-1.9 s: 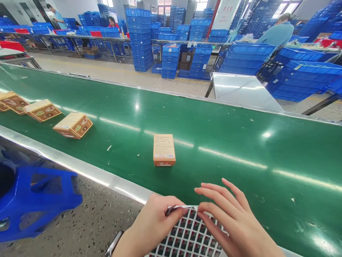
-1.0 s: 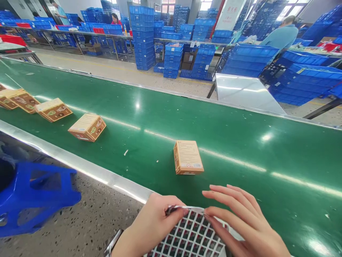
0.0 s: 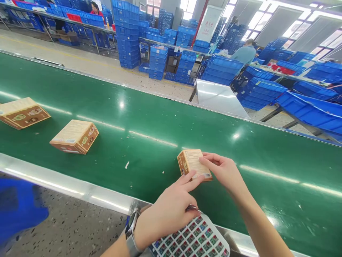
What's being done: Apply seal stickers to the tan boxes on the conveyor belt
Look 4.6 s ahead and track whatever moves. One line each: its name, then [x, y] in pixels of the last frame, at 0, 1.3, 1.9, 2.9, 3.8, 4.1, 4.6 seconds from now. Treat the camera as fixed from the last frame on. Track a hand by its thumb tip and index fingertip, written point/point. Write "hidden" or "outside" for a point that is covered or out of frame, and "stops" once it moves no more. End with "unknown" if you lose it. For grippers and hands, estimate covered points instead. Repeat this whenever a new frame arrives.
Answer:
holographic sticker sheet: [191, 238] [213, 247] [225, 255] [249, 250] [185, 234] [183, 246] [183, 243]
tan box: [194, 165] [223, 172] [232, 174] [273, 190] [300, 200] stops
tan box: [75, 136] [75, 136] [75, 136] [75, 136] [75, 136] [75, 136] [186, 167]
left hand: [196, 212]/[199, 223] [226, 217]/[225, 222] [239, 218]/[239, 218] [268, 230]/[260, 233] [174, 217]/[180, 225] [168, 239]/[178, 243] [178, 218]/[184, 229]
right hand: [200, 158]/[199, 163] [229, 164]/[225, 168] [241, 170]/[238, 174] [288, 172]/[282, 176] [198, 218]/[192, 222] [185, 161]/[187, 149] [191, 157]/[190, 163]

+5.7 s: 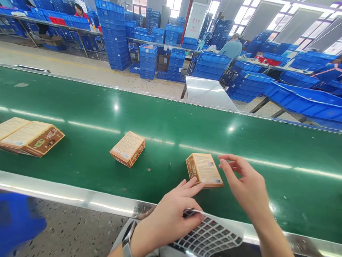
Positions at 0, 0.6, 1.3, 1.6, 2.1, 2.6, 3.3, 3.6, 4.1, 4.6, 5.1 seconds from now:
holographic sticker sheet: [206, 233] [181, 230] [162, 242] [173, 235] [176, 236] [185, 238] [214, 244] [194, 241] [183, 233] [161, 229] [168, 230]
tan box: [205, 170] [286, 191] [286, 191] [286, 191] [286, 191] [286, 191] [286, 191] [286, 191] [286, 191] hidden hidden
tan box: [128, 148] [128, 148] [159, 169] [167, 172] [175, 174] [186, 176] [204, 181] [273, 201] stops
tan box: [36, 138] [36, 138] [36, 138] [36, 138] [36, 138] [36, 138] [36, 138] [36, 138] [36, 138] [146, 158] [155, 162]
left hand: [200, 216]/[206, 221] [173, 210]/[169, 218] [167, 242]/[171, 242] [160, 219]/[168, 226] [176, 222]/[180, 235] [187, 223]/[196, 235] [208, 231]/[213, 241] [188, 212]/[175, 229] [175, 208]/[167, 225] [147, 213]/[155, 220] [170, 211]/[170, 219]
right hand: [221, 159]/[219, 161] [190, 200]/[177, 199] [159, 164]/[156, 136] [176, 156]/[176, 158] [181, 163]/[185, 169] [192, 164]/[195, 171] [222, 162]/[226, 162] [199, 215]/[192, 204] [191, 198]/[188, 202] [152, 155]/[155, 134] [163, 150]/[169, 155]

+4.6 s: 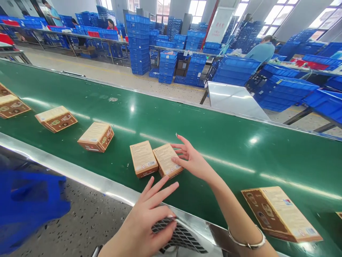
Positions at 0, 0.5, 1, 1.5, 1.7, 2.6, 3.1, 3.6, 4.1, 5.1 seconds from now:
holographic sticker sheet: [179, 236] [185, 239] [195, 246] [203, 249] [208, 251] [202, 246] [216, 251] outside outside [201, 243]
tan box: [168, 161] [180, 166] [193, 169] [204, 171] [210, 176] [259, 183] stops
tan box: [143, 158] [143, 158] [143, 158] [143, 158] [143, 158] [143, 158] [210, 183] [223, 188] [234, 191] outside
left hand: [165, 216]/[173, 225] [188, 219]/[187, 227] [200, 226]/[201, 237] [210, 231]/[212, 241] [213, 247]/[216, 252] [190, 218]/[178, 232] [215, 235]/[215, 241] [228, 241]/[229, 250] [241, 247]/[239, 254] [189, 224]/[185, 191]
right hand: [172, 158]/[174, 137] [185, 155]/[188, 160] [194, 159]/[193, 162] [207, 155]/[209, 152] [204, 156]/[201, 151] [195, 209]/[192, 215] [222, 168]/[223, 176] [230, 177]/[232, 184] [248, 176]/[250, 176] [224, 227]/[218, 219]

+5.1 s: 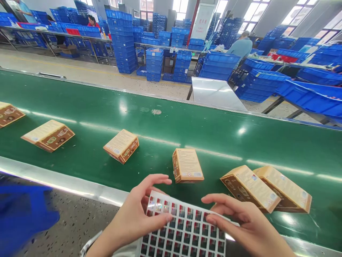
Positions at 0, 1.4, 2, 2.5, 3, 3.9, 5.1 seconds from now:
holographic sticker sheet: [183, 230] [194, 244] [209, 246] [210, 244] [223, 240] [190, 223] [208, 235]
tan box: [188, 165] [188, 165] [236, 173] [251, 176] outside stops
tan box: [121, 146] [121, 146] [121, 146] [121, 146] [121, 146] [121, 146] [231, 165]
left hand: [172, 214]/[169, 184] [189, 220]/[187, 228] [229, 232]/[223, 232] [234, 220]/[230, 223] [243, 221]/[239, 224] [196, 208]/[196, 214] [226, 210]/[223, 214]
right hand: [203, 212]/[199, 206] [226, 223]/[218, 223] [248, 166]/[240, 167] [250, 166]/[246, 170] [272, 163]/[277, 162] [232, 164]/[228, 162] [234, 158]/[235, 160]

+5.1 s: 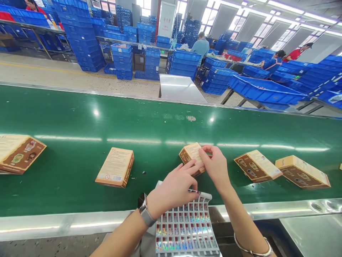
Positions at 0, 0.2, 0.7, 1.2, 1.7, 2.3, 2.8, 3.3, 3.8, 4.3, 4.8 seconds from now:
holographic sticker sheet: [185, 225] [190, 222] [170, 227] [154, 228] [158, 235] [168, 236] [179, 233] [160, 235] [149, 232] [147, 230] [158, 235]
tan box: [193, 157] [196, 157] [212, 161] [212, 161] [212, 161] [212, 161] [212, 161] hidden hidden hidden hidden
tan box: [115, 167] [115, 167] [115, 167] [115, 167] [166, 168] [175, 168] [186, 170] [202, 175] stops
tan box: [20, 153] [20, 153] [20, 153] [20, 153] [20, 153] [20, 153] [20, 153] [20, 153] [20, 153] [126, 171] [129, 173]
left hand: [198, 197]/[196, 201] [202, 195]/[200, 199] [175, 200]/[173, 207] [152, 211]/[154, 217] [163, 216]/[166, 221] [178, 217]/[179, 222] [187, 212]/[189, 214] [161, 212]/[161, 221] [152, 209]/[153, 215] [150, 218]/[151, 221] [163, 219]/[162, 224]
right hand: [200, 148]/[202, 150] [205, 145]/[211, 143] [185, 192]/[176, 195] [182, 164]/[181, 163] [176, 155]/[176, 159] [187, 158]/[188, 161] [207, 155]/[210, 157] [172, 201]/[164, 199] [164, 190]/[164, 199] [144, 159]/[144, 141] [157, 156]/[160, 161]

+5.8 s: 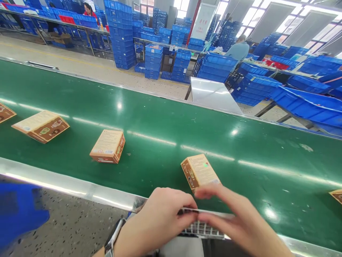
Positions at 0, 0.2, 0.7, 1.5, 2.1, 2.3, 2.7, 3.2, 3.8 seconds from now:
holographic sticker sheet: [199, 225] [189, 234] [177, 235] [157, 213] [161, 221] [167, 222] [175, 223] [173, 227] [165, 228]
tan box: [107, 146] [107, 146] [107, 146] [144, 154] [159, 159] [164, 161] [173, 162] [185, 166] [185, 166]
left hand: [194, 217]/[194, 219] [184, 223]/[182, 221] [176, 216]/[172, 227] [151, 201]/[150, 206] [164, 201]/[163, 208] [169, 203]/[168, 210] [177, 206]/[175, 211] [169, 213]/[172, 214] [165, 203]/[166, 212]
right hand: [199, 203]/[197, 196] [194, 220]/[186, 214] [186, 207]/[184, 216] [153, 148]/[157, 139] [166, 149]/[167, 153] [170, 150]/[172, 155] [186, 148]/[193, 145] [176, 205]/[181, 216] [184, 206]/[171, 206]

